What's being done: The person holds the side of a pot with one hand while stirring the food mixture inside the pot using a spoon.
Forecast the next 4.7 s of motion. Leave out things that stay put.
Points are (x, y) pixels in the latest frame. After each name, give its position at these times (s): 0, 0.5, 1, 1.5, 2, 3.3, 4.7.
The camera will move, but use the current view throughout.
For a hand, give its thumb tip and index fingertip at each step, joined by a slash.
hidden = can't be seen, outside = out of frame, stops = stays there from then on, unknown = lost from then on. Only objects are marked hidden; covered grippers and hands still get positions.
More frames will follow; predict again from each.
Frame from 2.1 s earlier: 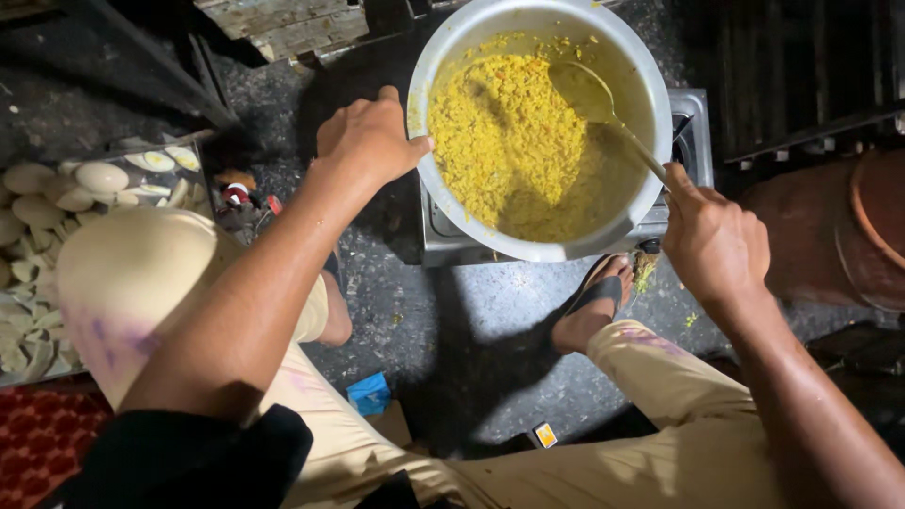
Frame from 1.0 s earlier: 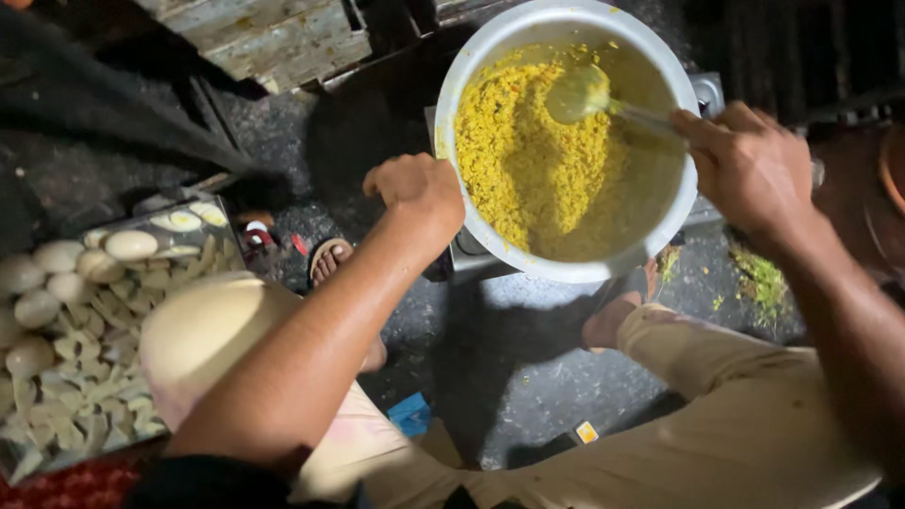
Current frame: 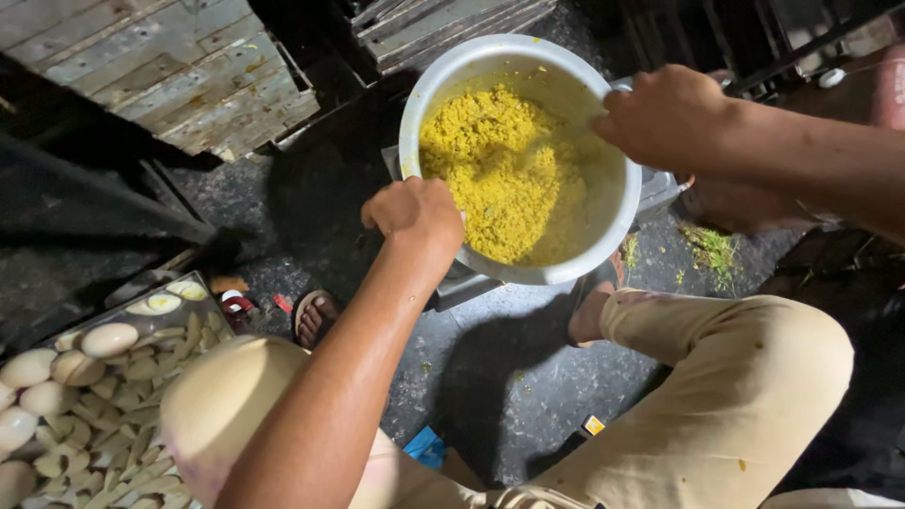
long metal spoon: (566, 133) (596, 145) (582, 124) (584, 148) (542, 257) (536, 201) (535, 157)
left hand: (455, 219)/(426, 205) (460, 217)/(427, 203) (442, 209)/(407, 185) (444, 209)/(411, 193) (448, 213)/(411, 194) (450, 199)/(394, 174) (455, 182)/(411, 153)
right hand: (641, 144)/(609, 123) (635, 164)/(633, 146) (635, 170)/(623, 150) (617, 177)/(591, 144) (567, 268)/(584, 279) (561, 234)/(560, 226) (559, 172)/(550, 160)

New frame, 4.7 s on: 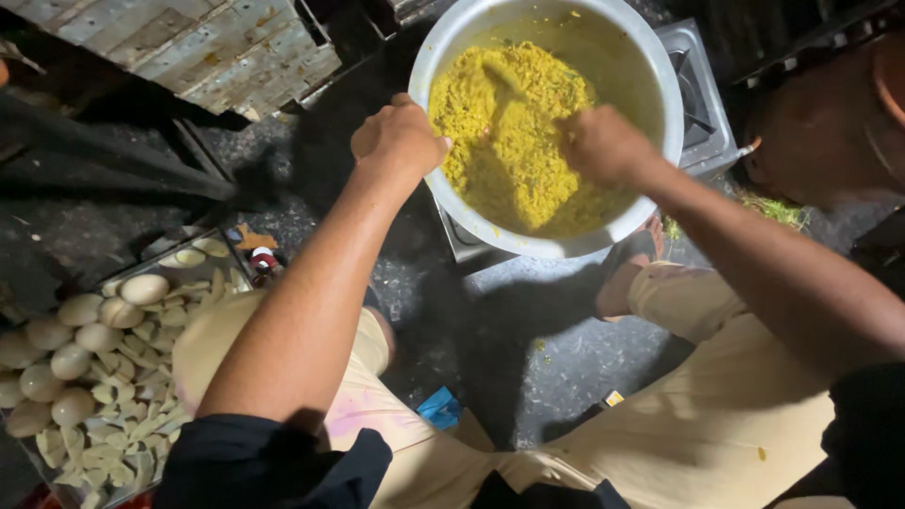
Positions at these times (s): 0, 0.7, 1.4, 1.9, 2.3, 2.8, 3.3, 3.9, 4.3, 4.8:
long metal spoon: (542, 113) (586, 182) (597, 165) (522, 157) (628, 100) (575, 150) (561, 113) (552, 114) (580, 126) (575, 132)
left hand: (448, 144)/(403, 114) (435, 144)/(402, 114) (419, 143)/(399, 117) (441, 124)/(399, 117) (436, 155)/(405, 120) (425, 153)/(398, 116) (437, 156)/(410, 113) (460, 138)/(430, 94) (442, 159)/(413, 118) (438, 161)/(410, 119)
right hand: (567, 130)/(559, 117) (628, 208)/(627, 198) (628, 203)/(633, 193) (542, 160)/(546, 174) (638, 149)/(633, 136) (607, 180)/(606, 176) (597, 156)/(591, 146) (576, 140)/(570, 129) (604, 157)/(596, 147) (602, 164)/(592, 152)

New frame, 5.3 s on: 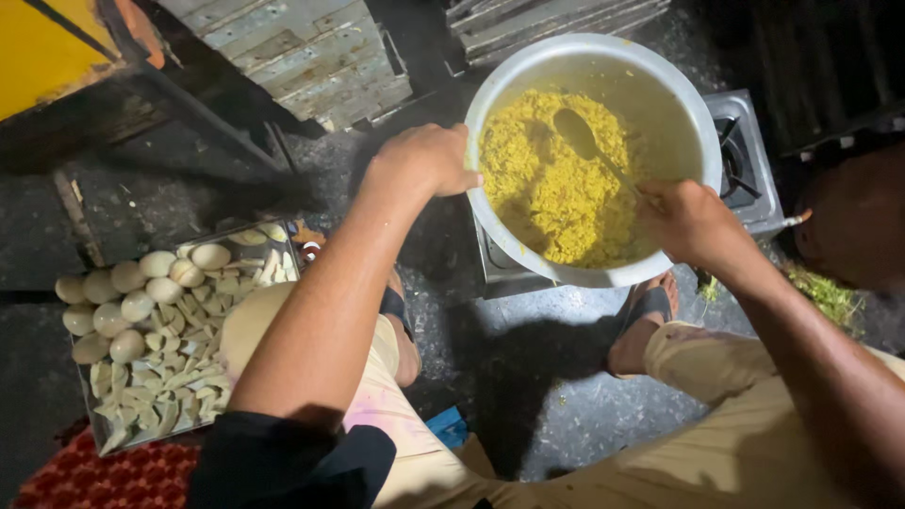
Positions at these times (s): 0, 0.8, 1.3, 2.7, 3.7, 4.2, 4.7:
long metal spoon: (617, 173) (628, 173) (626, 176) (608, 193) (590, 181) (594, 185) (596, 187)
left hand: (475, 182)/(456, 145) (486, 172)/(460, 134) (473, 166)/(445, 130) (467, 174)/(439, 143) (468, 175)/(442, 140) (471, 179)/(443, 143) (471, 182)/(446, 148)
right hand: (643, 209)/(636, 188) (644, 204)/(643, 188) (632, 210)/(642, 193) (633, 226)/(632, 234) (606, 214)/(594, 192) (608, 221)/(615, 227) (610, 227)/(612, 220)

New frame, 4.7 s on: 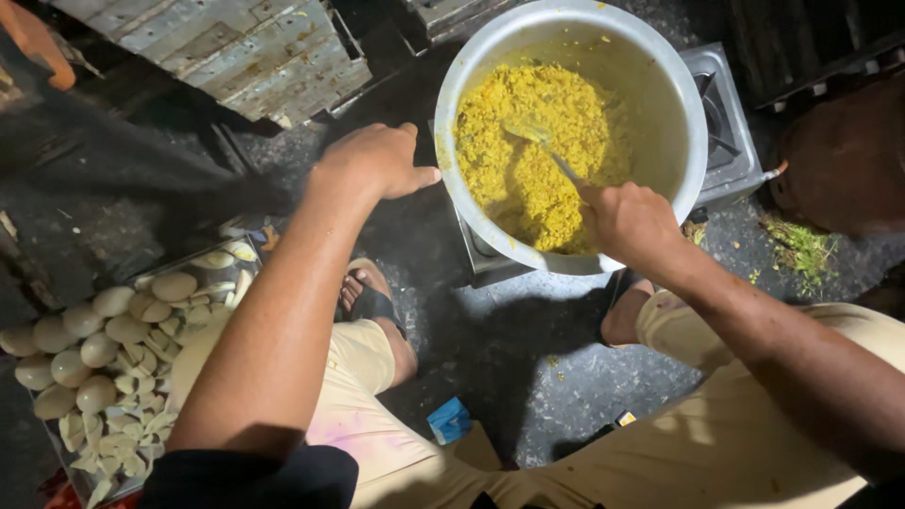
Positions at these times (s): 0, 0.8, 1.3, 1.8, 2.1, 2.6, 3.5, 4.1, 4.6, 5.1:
long metal spoon: (566, 170) (558, 169) (561, 174) (564, 177) (562, 180) (553, 207) (555, 101) (638, 163) (543, 252) (577, 157)
left hand: (434, 177)/(404, 141) (438, 177)/(408, 146) (443, 185)/(413, 151) (477, 177)/(456, 113) (504, 156)/(472, 38) (453, 197)/(431, 147) (460, 164)/(404, 111) (451, 171)/(415, 152) (451, 174)/(445, 151) (456, 163)/(433, 153)
right hand: (583, 210)/(585, 203) (582, 211)/(575, 194) (583, 217)/(580, 199) (582, 225)/(583, 202) (578, 230)/(605, 224) (583, 239)/(569, 221) (638, 104)/(582, 89) (676, 171)/(672, 156) (576, 286)/(579, 279) (591, 169)/(596, 184)

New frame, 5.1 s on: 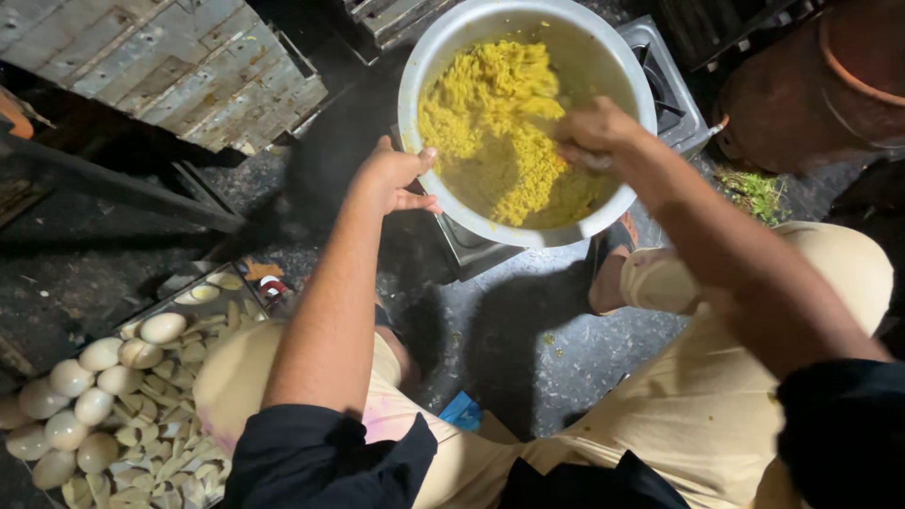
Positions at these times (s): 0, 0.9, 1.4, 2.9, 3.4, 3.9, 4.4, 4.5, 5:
long metal spoon: (549, 127) (585, 126) (545, 114) (521, 200) (546, 114) (542, 190) (534, 71) (578, 85) (523, 215)
left hand: (437, 152)/(412, 147) (435, 151)/(413, 126) (437, 149)/(409, 130) (424, 153)/(394, 104) (426, 153)/(401, 104) (433, 143)/(393, 103) (437, 125)/(413, 116) stops
right hand: (564, 136)/(571, 149) (580, 167)/(581, 158) (566, 136)/(565, 132) (545, 205)/(547, 219) (590, 150)/(589, 149) (566, 207)/(553, 192) (591, 101)/(560, 67) (619, 105)/(582, 77) (547, 228)/(556, 242)

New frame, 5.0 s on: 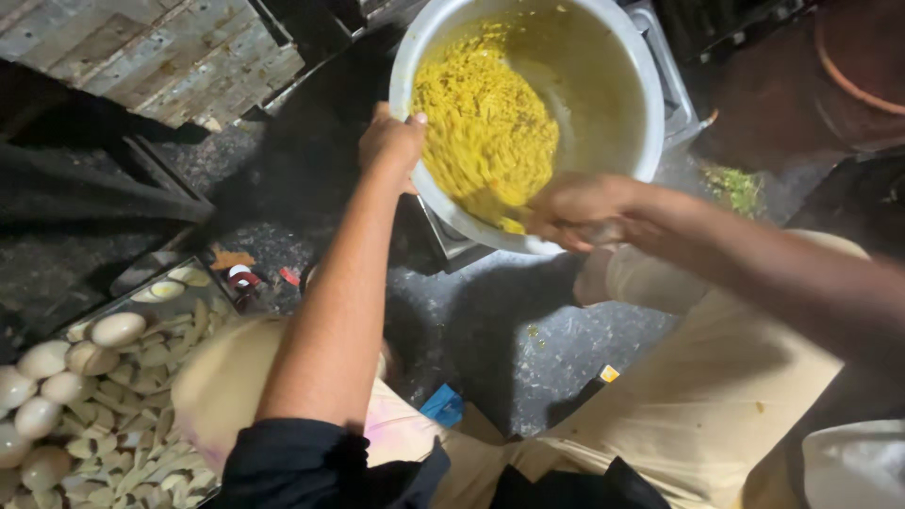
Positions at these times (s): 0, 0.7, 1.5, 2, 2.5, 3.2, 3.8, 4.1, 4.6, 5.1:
long metal spoon: (515, 211) (538, 158) (578, 112) (482, 178) (534, 163) (587, 97) (471, 146) (560, 107) (574, 151) (547, 142)
left hand: (425, 113)/(399, 106) (420, 115)/(400, 107) (424, 124)/(391, 107) (415, 121)/(389, 98) (407, 127)/(407, 114) (409, 119)/(397, 123) (408, 114)/(395, 112) (410, 114)/(390, 111) (407, 108)/(385, 103) (413, 77)/(412, 70)
right hand: (539, 226)/(548, 240) (575, 194)/(573, 180) (605, 138)/(596, 130) (503, 201)/(492, 201) (562, 203)/(561, 196) (565, 175)/(542, 162) (516, 146)/(505, 183) (570, 130)/(559, 120) (606, 160)/(584, 154) (596, 165)/(597, 157)

